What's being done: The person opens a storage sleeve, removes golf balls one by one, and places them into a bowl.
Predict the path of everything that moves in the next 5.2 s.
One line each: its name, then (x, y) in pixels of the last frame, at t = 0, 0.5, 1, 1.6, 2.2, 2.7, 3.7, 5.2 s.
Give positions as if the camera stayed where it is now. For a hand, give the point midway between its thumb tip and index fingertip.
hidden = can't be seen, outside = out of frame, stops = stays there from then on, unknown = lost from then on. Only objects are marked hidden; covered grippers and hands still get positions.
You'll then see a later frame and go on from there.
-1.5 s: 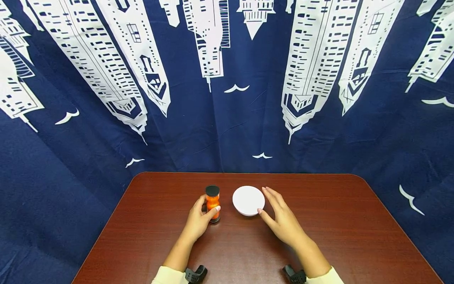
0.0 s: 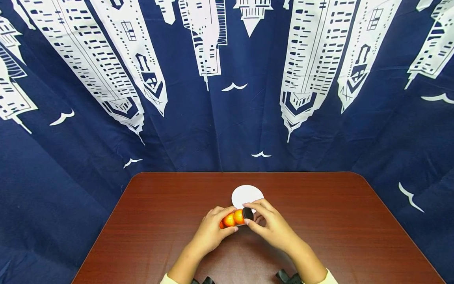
clear plastic tube sleeve: (233, 219) (234, 220) (234, 221) (234, 220) (233, 220) (228, 213) (217, 209) (218, 204)
black tube cap: (248, 215) (249, 216) (250, 216) (250, 215) (253, 212) (262, 202) (274, 209) (272, 208)
orange golf ball: (240, 217) (241, 218) (242, 219) (242, 218) (241, 217) (235, 208) (220, 201) (223, 197)
orange golf ball: (230, 220) (230, 221) (231, 222) (232, 221) (230, 221) (226, 214) (216, 210) (216, 206)
orange golf ball: (222, 223) (222, 225) (223, 226) (223, 224) (221, 224) (218, 219) (213, 217) (210, 212)
left hand: (243, 219) (244, 221) (244, 222) (244, 221) (243, 221) (239, 213) (226, 208) (226, 203)
right hand: (249, 213) (251, 215) (251, 216) (251, 215) (256, 213) (265, 201) (276, 207) (267, 202)

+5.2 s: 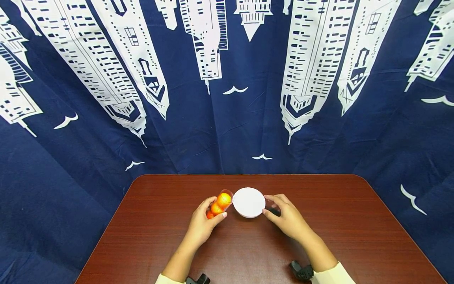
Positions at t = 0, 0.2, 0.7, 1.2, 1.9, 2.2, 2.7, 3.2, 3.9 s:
clear plastic tube sleeve: (219, 206) (220, 206) (222, 207) (227, 209) (231, 214) (231, 214) (231, 213) (230, 213) (226, 208)
orange golf ball: (224, 200) (225, 200) (230, 203) (235, 207) (240, 214) (240, 214) (248, 216) (249, 213) (251, 203)
orange golf ball: (217, 208) (218, 207) (220, 209) (224, 210) (227, 214) (227, 214) (234, 214) (231, 213) (222, 210)
orange golf ball: (211, 215) (212, 213) (213, 214) (217, 214) (218, 212) (219, 211) (220, 210) (218, 211) (215, 214)
left hand: (227, 205) (228, 206) (231, 207) (236, 210) (238, 214) (237, 214) (237, 215) (237, 214) (233, 208)
right hand: (268, 204) (265, 205) (260, 207) (257, 209) (253, 214) (252, 214) (253, 215) (253, 213) (256, 203)

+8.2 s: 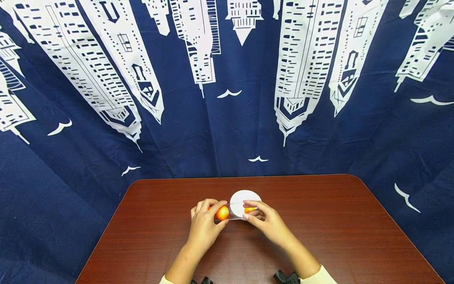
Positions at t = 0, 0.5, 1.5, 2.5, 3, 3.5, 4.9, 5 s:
orange golf ball: (222, 212) (221, 214) (227, 214) (241, 214) (243, 211) (247, 202) (239, 207) (239, 207)
orange golf ball: (211, 213) (211, 211) (214, 212) (226, 214) (217, 216) stops

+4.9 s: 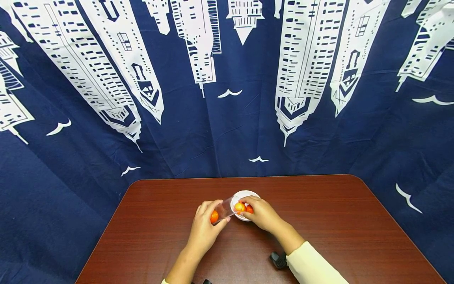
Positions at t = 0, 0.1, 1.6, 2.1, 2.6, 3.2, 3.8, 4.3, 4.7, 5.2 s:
orange golf ball: (214, 216) (215, 216) (213, 215) (212, 213) (214, 213) (218, 212) (223, 212) (239, 212) (245, 212) (245, 210)
right hand: (245, 208) (244, 208) (250, 200) (252, 202) (251, 205) (249, 211) stops

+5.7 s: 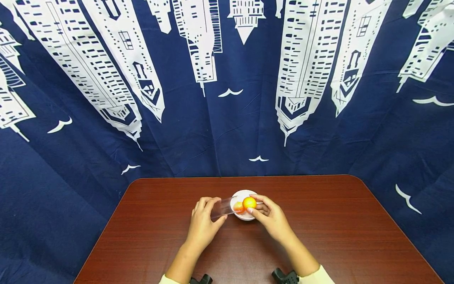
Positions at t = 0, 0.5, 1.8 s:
right hand: (255, 204) (255, 204) (249, 212)

